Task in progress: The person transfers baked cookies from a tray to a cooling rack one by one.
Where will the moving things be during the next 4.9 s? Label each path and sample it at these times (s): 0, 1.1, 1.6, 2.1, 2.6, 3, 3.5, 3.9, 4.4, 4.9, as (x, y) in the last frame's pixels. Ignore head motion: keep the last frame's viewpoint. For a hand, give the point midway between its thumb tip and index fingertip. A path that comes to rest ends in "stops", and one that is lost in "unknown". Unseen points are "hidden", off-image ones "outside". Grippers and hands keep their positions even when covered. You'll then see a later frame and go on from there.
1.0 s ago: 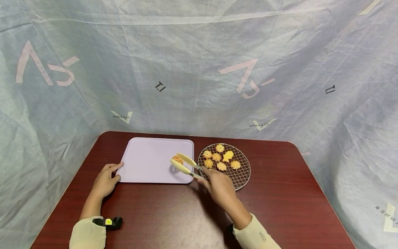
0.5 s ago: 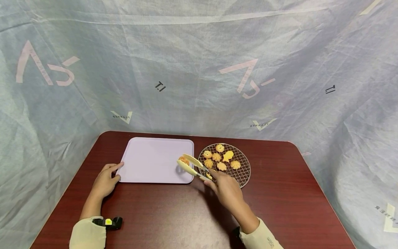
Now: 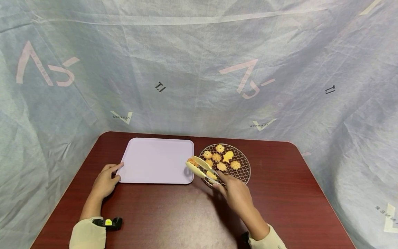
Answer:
metal tongs with yellow tips: (210, 174) (236, 179) (250, 182) (254, 186) (253, 187) (253, 187) (256, 182) (266, 178) (270, 175) (272, 176)
brown pretzel-shaped cookie: (193, 163) (220, 164) (233, 167) (238, 171) (237, 175) stops
right hand: (216, 178) (243, 183) (257, 188) (261, 193) (259, 193) (259, 193) (263, 189) (270, 186) (275, 182) (276, 182)

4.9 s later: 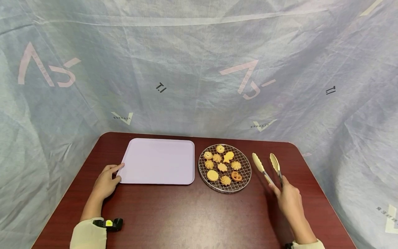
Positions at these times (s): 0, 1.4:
right hand: (277, 182) (275, 173)

